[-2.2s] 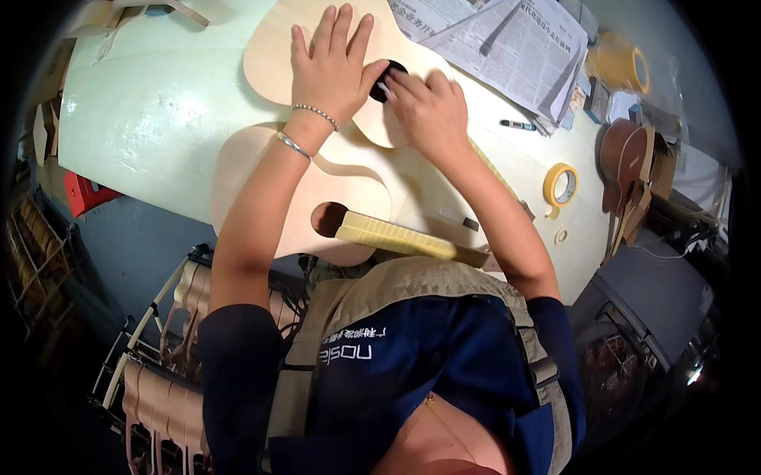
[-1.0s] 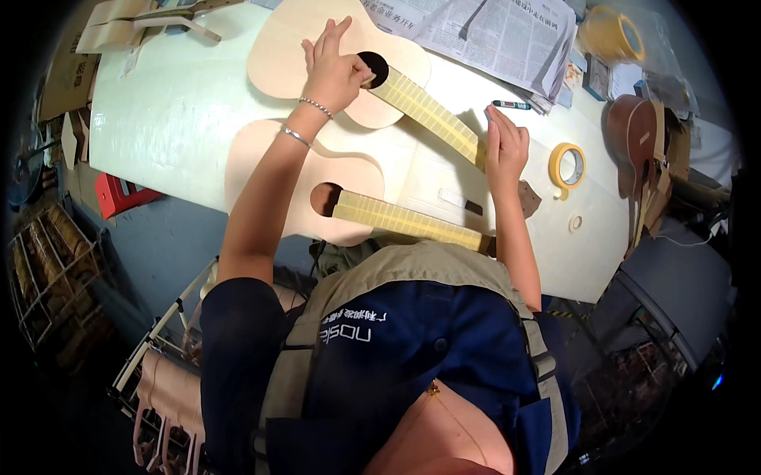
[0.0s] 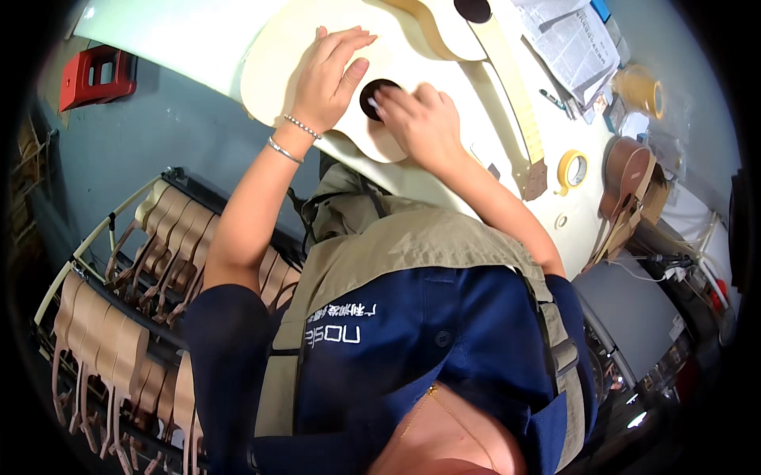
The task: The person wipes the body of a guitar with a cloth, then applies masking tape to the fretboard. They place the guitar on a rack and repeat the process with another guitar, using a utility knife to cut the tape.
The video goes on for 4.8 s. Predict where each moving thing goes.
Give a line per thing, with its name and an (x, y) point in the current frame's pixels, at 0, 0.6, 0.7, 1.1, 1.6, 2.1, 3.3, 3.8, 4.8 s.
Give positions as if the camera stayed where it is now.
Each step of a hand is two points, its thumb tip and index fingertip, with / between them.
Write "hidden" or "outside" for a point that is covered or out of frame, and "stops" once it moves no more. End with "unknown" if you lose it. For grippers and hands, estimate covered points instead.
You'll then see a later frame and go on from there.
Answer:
small grey-blue wiping pad: (375, 103) (480, 137) (469, 141) (495, 136) (589, 115) (563, 126) stops
newspaper sheet: (577, 50) (577, 50) (577, 50) (577, 50) (577, 50) (577, 50) (504, 121) (443, 5) (430, 3)
left hand: (368, 59)/(373, 39) (399, 88)/(390, 88) (391, 85)/(383, 85) (348, 65)/(348, 62) (248, 106)/(229, 100) outside (529, 204)/(560, 159) outside outside
right hand: (389, 120)/(391, 108) (482, 152)/(482, 139) (475, 153)/(476, 140) (499, 150)/(501, 137) (563, 125)/(584, 119) (467, 157)/(469, 160) (510, 140)/(488, 118) (527, 99)/(525, 94) (512, 93)/(511, 91)

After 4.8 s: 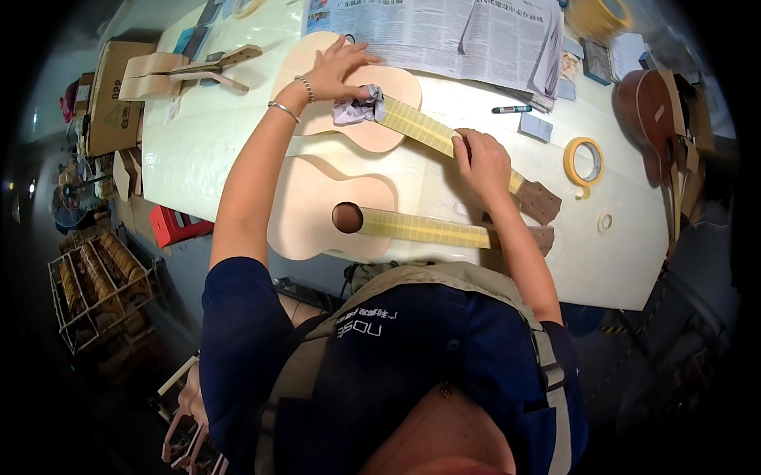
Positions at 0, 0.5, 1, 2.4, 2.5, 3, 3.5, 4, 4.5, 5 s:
pale ukulele with taped fretboard: (357, 220) (357, 220) (357, 220) (357, 220) (357, 220) (357, 220) (357, 220) (376, 203) (377, 204) (370, 211)
newspaper sheet: (422, 33) (422, 33) (422, 33) outside outside (348, 124) (410, 295) (350, 213) (364, 215) (345, 218)
left hand: (363, 99)/(373, 54) (338, 104)/(339, 66) (369, 112)/(368, 107) (449, 53)/(430, 43) (434, 35)/(419, 28) (333, 176)/(370, 134) (429, 277)/(413, 243) (356, 201)/(341, 177) (366, 188)/(362, 157) (351, 201)/(356, 130)
right hand: (458, 140)/(460, 137) (456, 142)/(460, 137) (456, 142)/(461, 136) (477, 61)/(470, 54) (478, 62)/(471, 56) (449, 101)/(441, 95) (408, 222)/(400, 212) (441, 181)/(440, 176) (439, 188)/(438, 187) (434, 193)/(437, 191)

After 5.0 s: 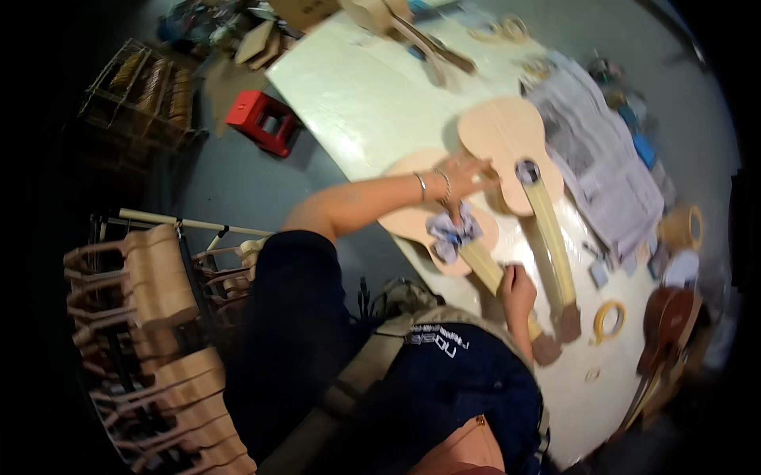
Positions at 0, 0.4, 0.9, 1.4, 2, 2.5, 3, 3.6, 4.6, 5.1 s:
pale ukulele with taped fretboard: (530, 180) (530, 180) (530, 180) (528, 174) (507, 221) (465, 304) (278, 460) (190, 331) (194, 335) (181, 345)
pale ukulele with taped fretboard: (464, 243) (458, 238) (460, 236) (458, 233) (508, 305) (459, 335) (265, 443) (185, 296) (178, 309) (166, 318)
newspaper sheet: (527, 172) (527, 172) (527, 172) (527, 172) (510, 225) hidden hidden hidden hidden hidden
newspaper sheet: (453, 232) (456, 232) (455, 229) (452, 229) (492, 306) hidden hidden hidden hidden hidden
left hand: (455, 226)/(504, 185) (459, 227)/(486, 207) (457, 232)/(489, 200) (546, 249)/(560, 233) (571, 143)/(586, 107) (534, 264)/(590, 285) outside (277, 459)/(289, 468) (274, 436)/(288, 447) (288, 426)/(298, 437)
right hand: (511, 269)/(511, 270) (511, 268)/(511, 271) (512, 268)/(513, 269) (511, 285)/(504, 272) (611, 326)/(633, 334) (518, 275)/(572, 270) outside (130, 326)/(132, 326) (126, 347)/(127, 346) (191, 358)/(166, 353)

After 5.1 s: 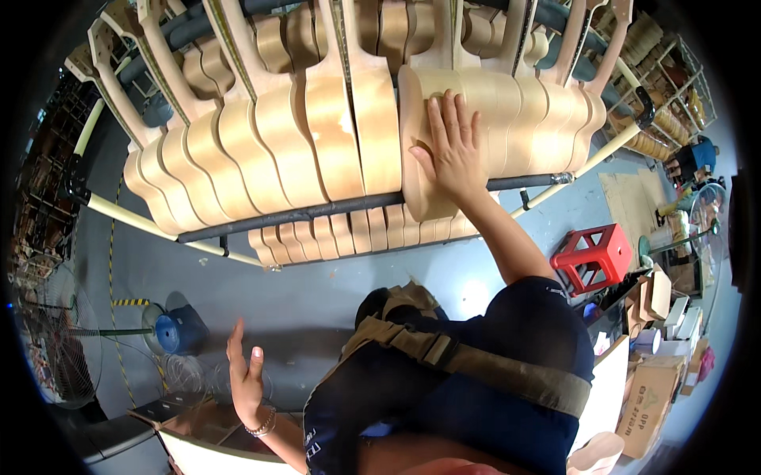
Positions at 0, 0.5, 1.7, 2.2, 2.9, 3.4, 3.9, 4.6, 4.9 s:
pale ukulele with taped fretboard: (428, 125) (424, 109) hidden hidden hidden hidden hidden hidden hidden
pale ukulele with taped fretboard: (482, 119) (465, 109) hidden hidden hidden hidden hidden hidden hidden
pale ukulele with black fretboard: hidden hidden (199, 447) outside outside outside stops
pale ukulele with brown fretboard: hidden hidden (237, 388) outside (426, 458) outside stops
yellow masking tape roll: outside outside outside outside outside outside outside outside (270, 473)
left hand: (261, 347)/(242, 322) (284, 339)/(266, 317) outside outside (497, 438)/(498, 430) outside outside outside outside
right hand: (403, 153)/(427, 103) (505, 42)/(523, 36) (172, 366)/(171, 364) outside outside outside outside (294, 471)/outside (291, 472)/outside

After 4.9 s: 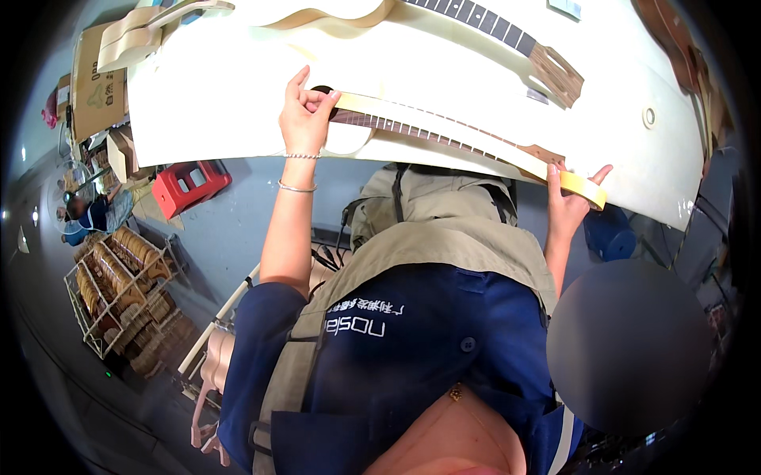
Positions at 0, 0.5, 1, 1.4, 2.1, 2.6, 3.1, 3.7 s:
yellow masking tape roll: (580, 189) (576, 187) (575, 177) (583, 148) (582, 158) (590, 150) (585, 157) (613, 151)
flat knife blade with dark tip: (533, 94) (533, 94) (534, 92) (514, 117) (507, 114) (511, 106) (488, 135) (470, 129)
left hand: (336, 95)/(303, 72) (393, 138)/(374, 93) (515, 83)/(513, 75) (505, 132)/(494, 94) (505, 129)/(503, 93) (512, 125)/(508, 88) (477, 138)/(495, 110) (332, 106)/(326, 105)
right hand: (552, 167)/(607, 167) (544, 162)/(600, 165) (541, 146)/(567, 135) (544, 119)/(562, 106) (524, 153)/(528, 145) (551, 126)/(569, 118) (555, 147)/(575, 133) (620, 156)/(625, 128)

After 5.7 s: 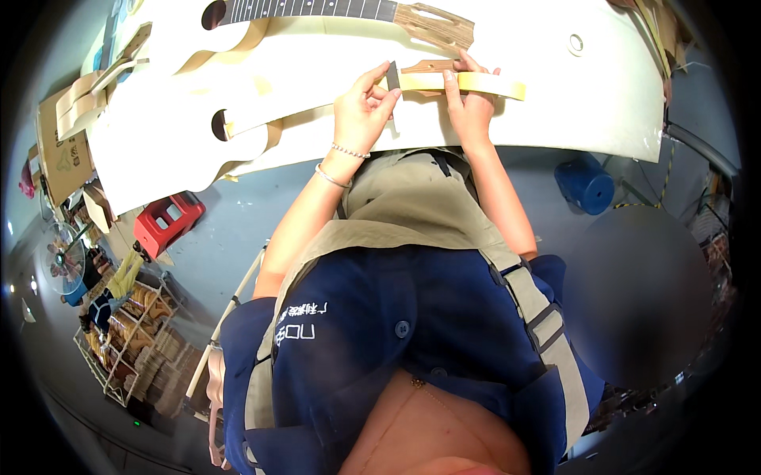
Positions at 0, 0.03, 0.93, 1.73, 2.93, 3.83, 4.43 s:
yellow masking tape roll: (492, 85) (492, 85) (443, 46) (519, 61) (506, 64) (464, 59) (455, 46)
flat knife blade with dark tip: (394, 88) (393, 87) (321, 52) (321, 52) (368, 33) (394, 18) (353, 61)
left hand: (398, 95)/(387, 68) (398, 95)/(388, 68) (398, 47)/(398, 46) (234, 12)/outside (366, 49)/(360, 31) (389, 37)/(392, 6) (337, 38)/(337, 42)
right hand: (446, 74)/(459, 54) (446, 74)/(459, 56) (450, 51)/(470, 28) (477, 39)/(546, 30) (470, 34)/(487, 31) (390, 56)/(422, 24) (491, 57)/(503, 24)

